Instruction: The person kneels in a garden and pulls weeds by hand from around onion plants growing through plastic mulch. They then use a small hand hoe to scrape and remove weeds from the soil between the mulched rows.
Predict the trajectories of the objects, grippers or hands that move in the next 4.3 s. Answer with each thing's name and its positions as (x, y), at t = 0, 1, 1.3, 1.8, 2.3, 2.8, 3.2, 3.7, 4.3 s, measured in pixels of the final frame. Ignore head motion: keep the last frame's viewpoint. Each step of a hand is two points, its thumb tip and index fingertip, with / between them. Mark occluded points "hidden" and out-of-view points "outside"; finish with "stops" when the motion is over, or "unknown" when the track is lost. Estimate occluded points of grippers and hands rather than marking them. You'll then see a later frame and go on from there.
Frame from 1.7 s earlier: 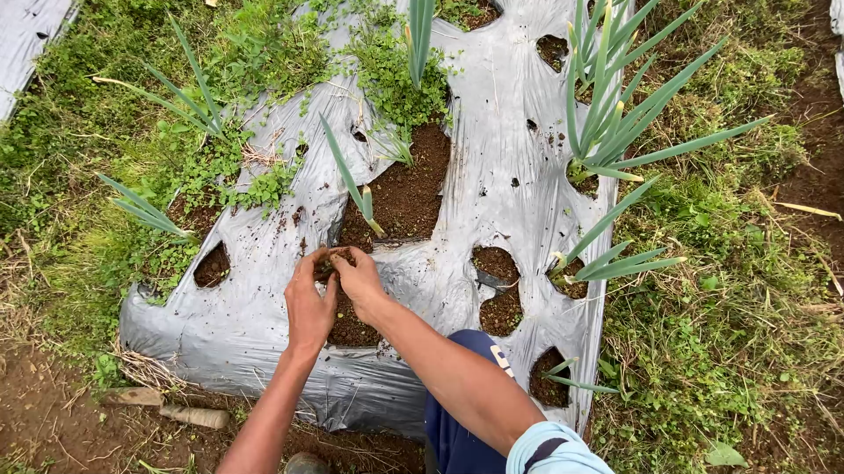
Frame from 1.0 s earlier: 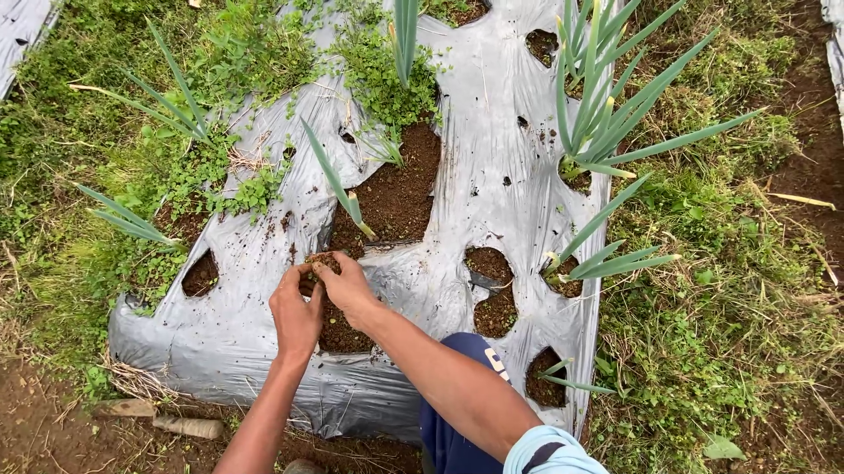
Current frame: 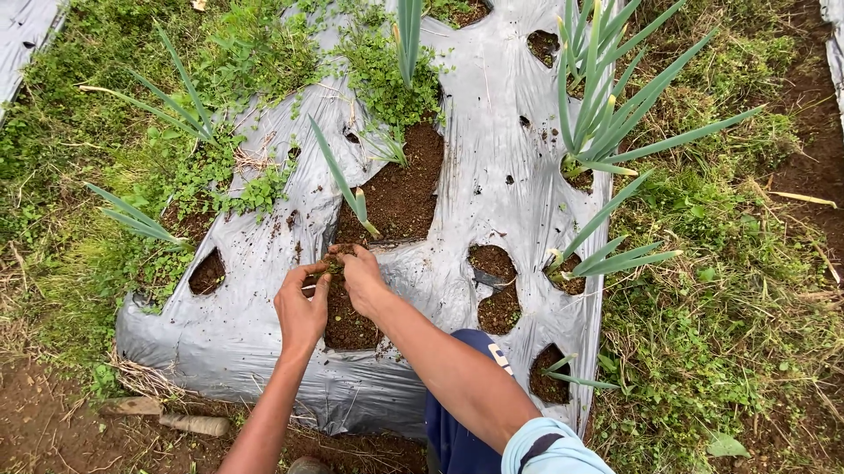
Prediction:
clump of small weeds with soil: (327, 267) (349, 247) (356, 244) (446, 265) (671, 416) outside outside (731, 471) outside
left hand: (325, 276)/(324, 266) (350, 256)/(351, 240) (355, 253)/(358, 239) (454, 269)/(454, 258) (677, 425)/(685, 423) outside outside/(745, 467) (722, 463)/(715, 460) outside/(740, 470)
right hand: (339, 256)/(340, 244) (360, 239)/(359, 233) (367, 238)/(362, 228) (458, 254)/(456, 246) (675, 411)/(676, 401) outside outside outside/(745, 472) outside/(736, 460)

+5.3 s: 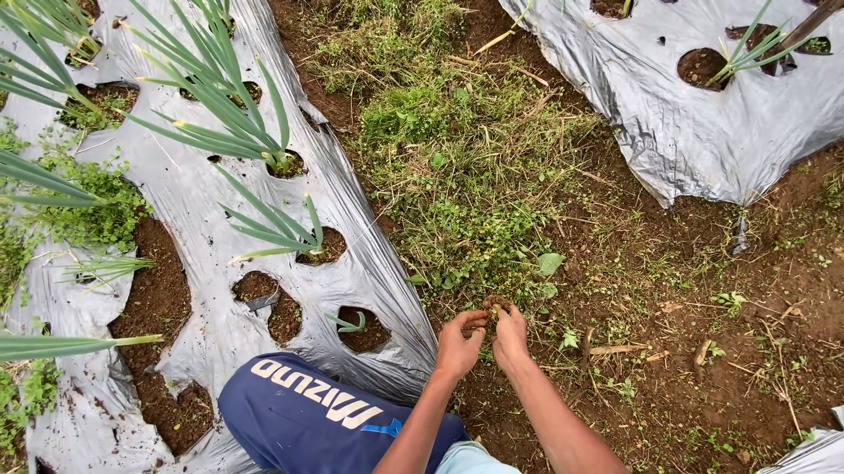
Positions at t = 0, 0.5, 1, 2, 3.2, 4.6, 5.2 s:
clump of small weeds with soil: (491, 312) (490, 309) (486, 304) (498, 304) (482, 304) (492, 288) (487, 304)
left hand: (481, 332)/(484, 313) (483, 331)/(484, 313) (477, 330)/(478, 313) (469, 330)/(470, 312) (456, 322)/(458, 306) (461, 328)/(463, 314) (458, 326)/(464, 326)
right hand: (496, 312)/(509, 303) (494, 310)/(507, 305) (493, 302)/(489, 298) (501, 301)/(513, 300) (489, 291)/(479, 298) (487, 294)/(493, 269) (488, 299)/(493, 286)

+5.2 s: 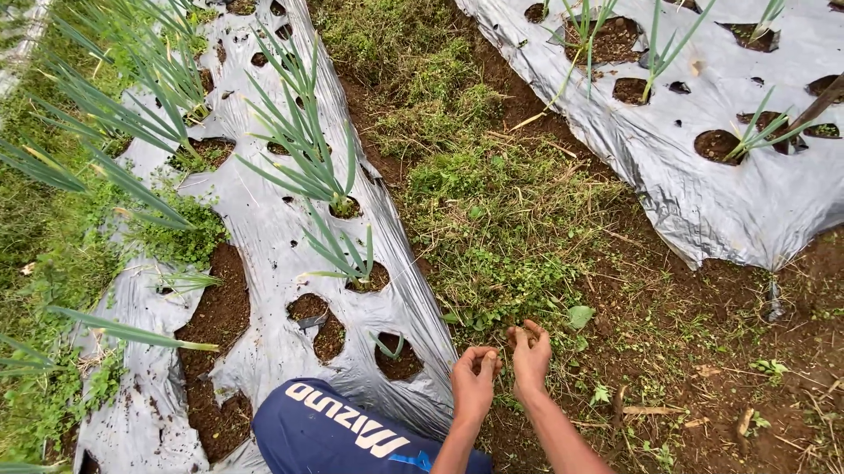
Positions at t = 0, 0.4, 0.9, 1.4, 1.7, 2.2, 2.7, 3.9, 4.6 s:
left hand: (492, 353)/(497, 354) (520, 349)/(508, 373) (362, 326)/(371, 361) outside (172, 435)/(173, 436) (312, 292)/(294, 269) (317, 307)/(317, 291) (327, 302)/(323, 298) (323, 305)/(325, 302)
right hand: (521, 333)/(525, 322) (538, 366)/(546, 348) (513, 347)/(517, 332) (324, 377)/(317, 367) (334, 326)/(340, 309) stops

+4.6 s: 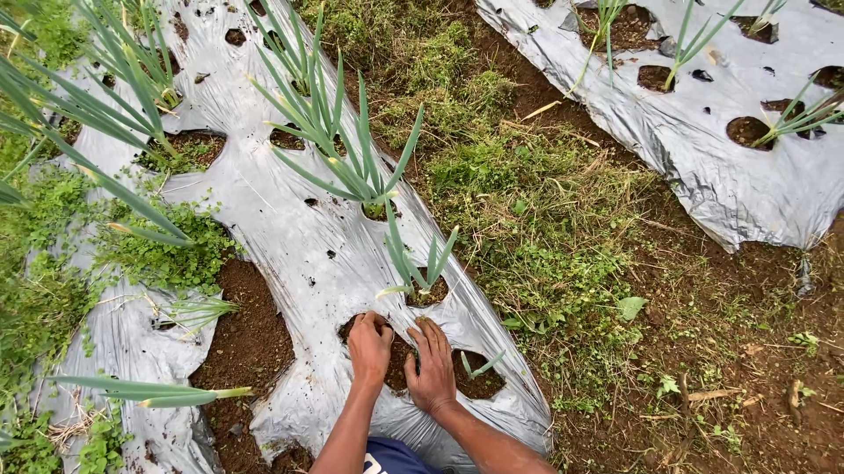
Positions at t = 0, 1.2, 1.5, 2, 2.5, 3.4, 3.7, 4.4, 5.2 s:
left hand: (383, 329)/(384, 326) (384, 319)/(388, 313) (405, 334)/(409, 333) (404, 335)/(408, 334) (419, 335)/(411, 342) (415, 337)/(412, 347) (418, 337)/(412, 348) (412, 341)/(408, 351) (412, 342)/(412, 342)

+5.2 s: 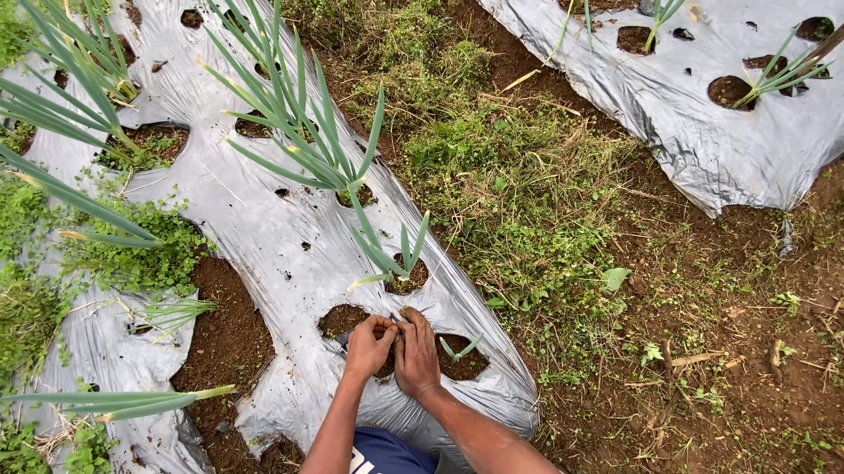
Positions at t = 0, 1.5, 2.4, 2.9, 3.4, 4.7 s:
left hand: (394, 329)/(394, 329) (367, 248)/(346, 236) (367, 250)/(347, 238) (367, 249)/(347, 236) stops
right hand: (398, 335)/(395, 324) (395, 331)/(393, 323) (366, 197)/(366, 195) (363, 191)/(351, 188) (370, 191)/(365, 190) (360, 190)/(359, 187)

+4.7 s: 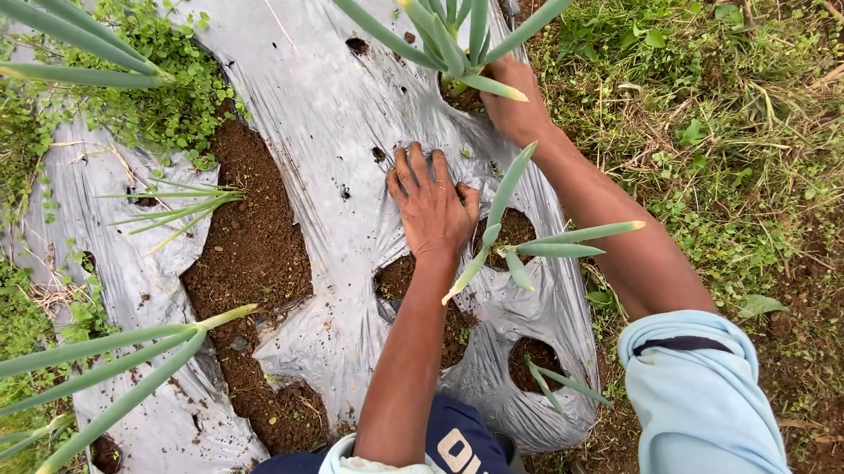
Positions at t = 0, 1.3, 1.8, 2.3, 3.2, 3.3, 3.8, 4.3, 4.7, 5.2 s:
right hand: (475, 81)/(475, 75) (474, 75)/(463, 75) (477, 92)/(467, 80) (458, 89)/(456, 84) (462, 111)/(477, 82) (469, 107)/(477, 89) (451, 112)/(452, 90) (449, 112)/(445, 92) (440, 102)/(449, 108) (458, 118)/(466, 88)

